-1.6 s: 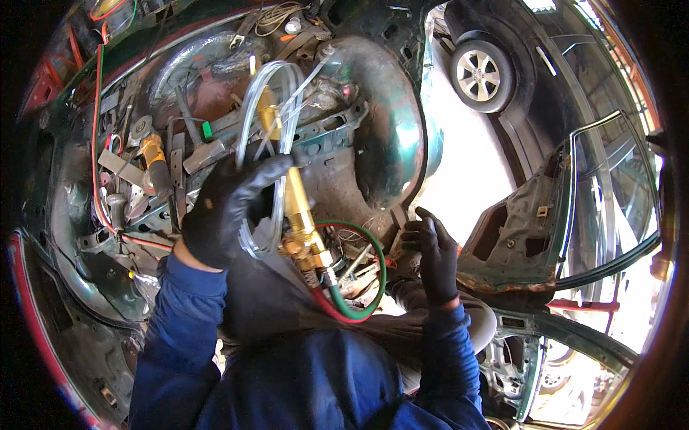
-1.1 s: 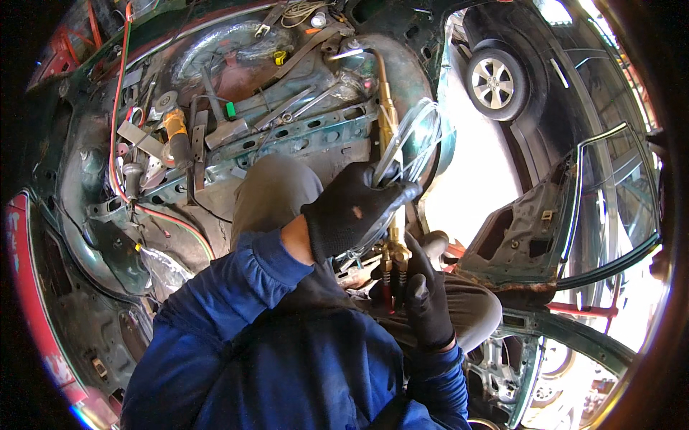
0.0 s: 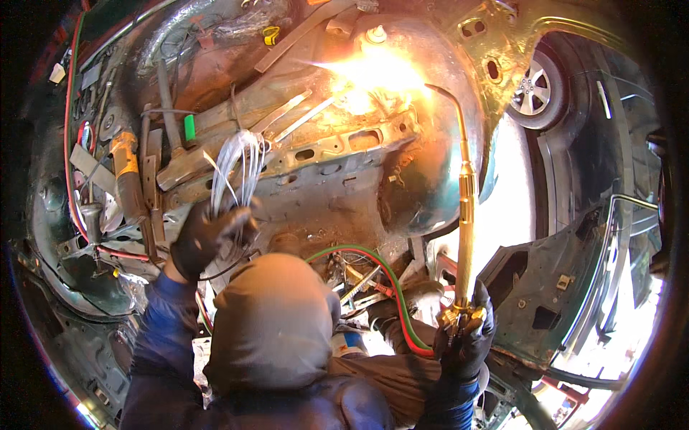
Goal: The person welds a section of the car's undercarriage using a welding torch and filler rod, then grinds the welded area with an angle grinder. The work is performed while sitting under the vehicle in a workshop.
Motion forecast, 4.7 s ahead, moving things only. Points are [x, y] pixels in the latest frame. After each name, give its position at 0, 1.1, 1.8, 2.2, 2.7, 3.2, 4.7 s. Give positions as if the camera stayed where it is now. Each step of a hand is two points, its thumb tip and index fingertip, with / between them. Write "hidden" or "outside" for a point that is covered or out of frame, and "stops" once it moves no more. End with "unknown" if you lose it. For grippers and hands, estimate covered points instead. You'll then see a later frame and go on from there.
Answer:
brass welding torch with hoses: [467, 210] [475, 198] [490, 218] [504, 213] [510, 219] [529, 227] [502, 281]
coiled silver filler wire: [237, 177] [288, 246] [292, 253] [291, 246] [274, 234] [249, 148] [233, 207]
left hand: [244, 212]/[253, 207] [279, 265]/[284, 255] [281, 275]/[283, 256] [277, 269]/[277, 250] [254, 251]/[259, 233] [225, 184]/[227, 155] [228, 232]/[225, 227]
right hand: [477, 325]/[474, 285] [478, 306]/[472, 273] [485, 330]/[473, 308] [496, 332]/[500, 301] [490, 340]/[503, 308] [505, 356]/[509, 319] [477, 396]/[477, 345]

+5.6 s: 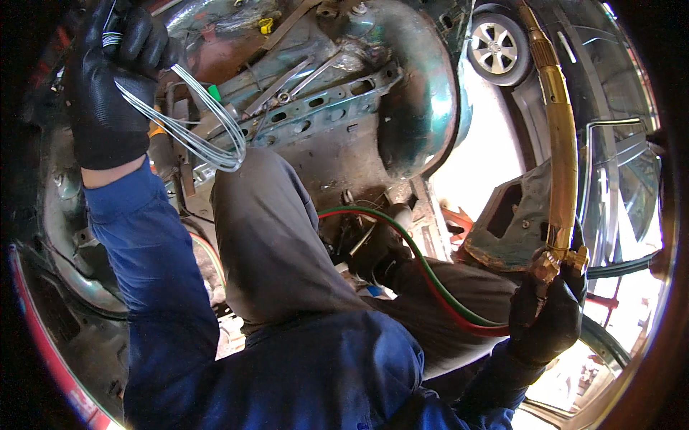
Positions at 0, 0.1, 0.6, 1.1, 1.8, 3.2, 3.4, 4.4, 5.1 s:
brass welding torch with hoses: [560, 124] [555, 123] [532, 114] [531, 98] [524, 92] [500, 130] [502, 135] [503, 137] [495, 127]
coiled silver filler wire: [188, 127] [182, 141] [160, 250] [366, 179] [417, 163] [508, 239] [508, 244] [513, 242] [506, 221]
left hand: [102, 15]/outside [75, 28]/outside unknown
right hand: [544, 266]/[558, 248] [541, 266]/[555, 247] [523, 230]/[535, 209] [540, 219]/[547, 206] [581, 149]/[573, 153] [540, 227]/[511, 216] [539, 232]/[513, 220] [538, 233]/[512, 221] [533, 217]/[507, 210]

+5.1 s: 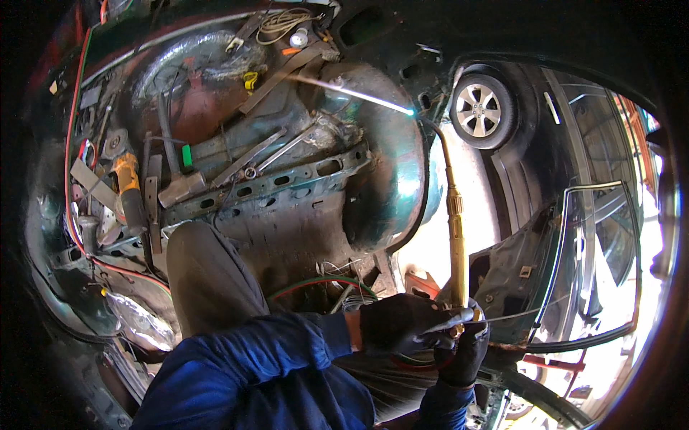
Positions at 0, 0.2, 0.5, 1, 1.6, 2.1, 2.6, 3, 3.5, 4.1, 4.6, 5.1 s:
brass welding torch with hoses: [456, 224] [464, 220] [467, 211] [444, 176] [435, 138] [408, 135] [404, 129] [417, 123] [413, 135] [413, 129] [402, 130] [402, 128]
coiled silver filler wire: [452, 321] [377, 277] [332, 268] [357, 248] [351, 244] [354, 256] stops
left hand: [439, 344]/[464, 310] [406, 280]/[409, 239] [312, 213]/[312, 200] [336, 201]/[339, 195] [343, 206]/[345, 196] [351, 215]/[351, 201] stops
right hand: [482, 317]/[458, 304] [486, 319]/[474, 309] [492, 327]/[494, 304] [472, 278]/[486, 222] [480, 200]/[493, 166] [448, 174]/[457, 141] [450, 162]/[452, 127] [464, 169]/[486, 145] [463, 184]/[466, 138] [463, 172]/[460, 137] [439, 158]/[451, 129] [438, 150]/[449, 123]

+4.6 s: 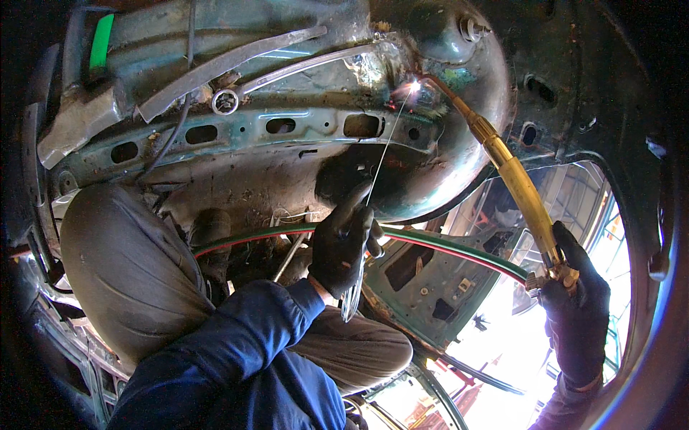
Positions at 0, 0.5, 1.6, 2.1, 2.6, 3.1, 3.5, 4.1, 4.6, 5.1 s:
right hand: [542, 282]/[557, 231] [548, 276]/[562, 228] [548, 275]/[564, 227] [549, 269]/[566, 224] stops

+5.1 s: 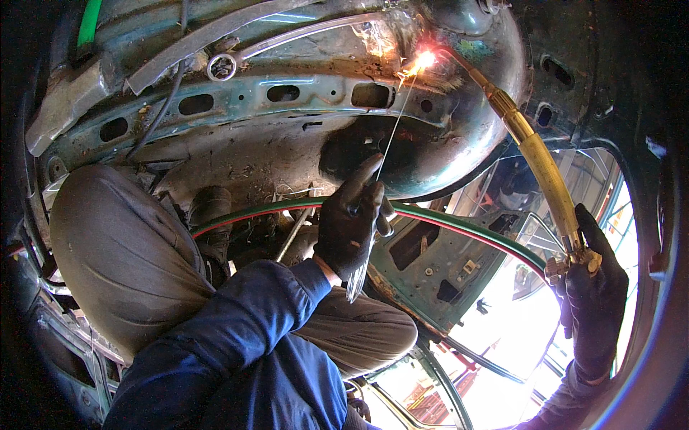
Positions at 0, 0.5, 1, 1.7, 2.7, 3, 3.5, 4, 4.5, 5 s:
right hand: [567, 256]/[581, 212] [563, 259]/[581, 213] [563, 257]/[580, 211] [559, 263]/[580, 213] [561, 262]/[581, 211] [562, 260]/[580, 214] [564, 261]/[581, 212] [568, 258]/[575, 218] [562, 262]/[579, 213] [563, 267]/[571, 232]

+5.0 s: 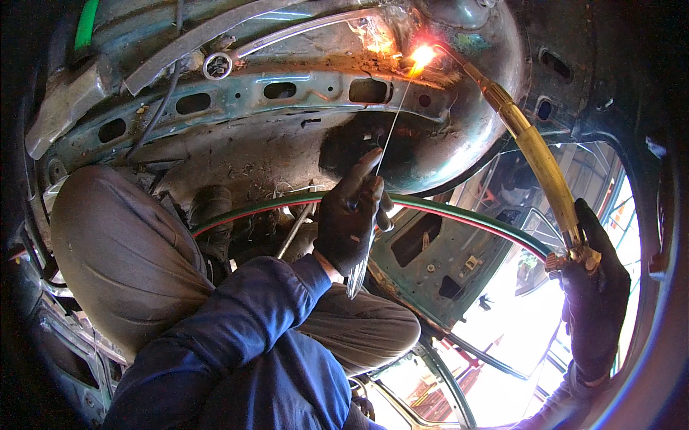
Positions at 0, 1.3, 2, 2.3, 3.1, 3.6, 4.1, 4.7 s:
right hand: [565, 263]/[572, 228] [561, 262]/[580, 213] [565, 270]/[577, 210] [565, 268]/[580, 206] [560, 271]/[579, 212] [575, 258]/[570, 224] [570, 261]/[571, 223] [560, 267]/[578, 212]

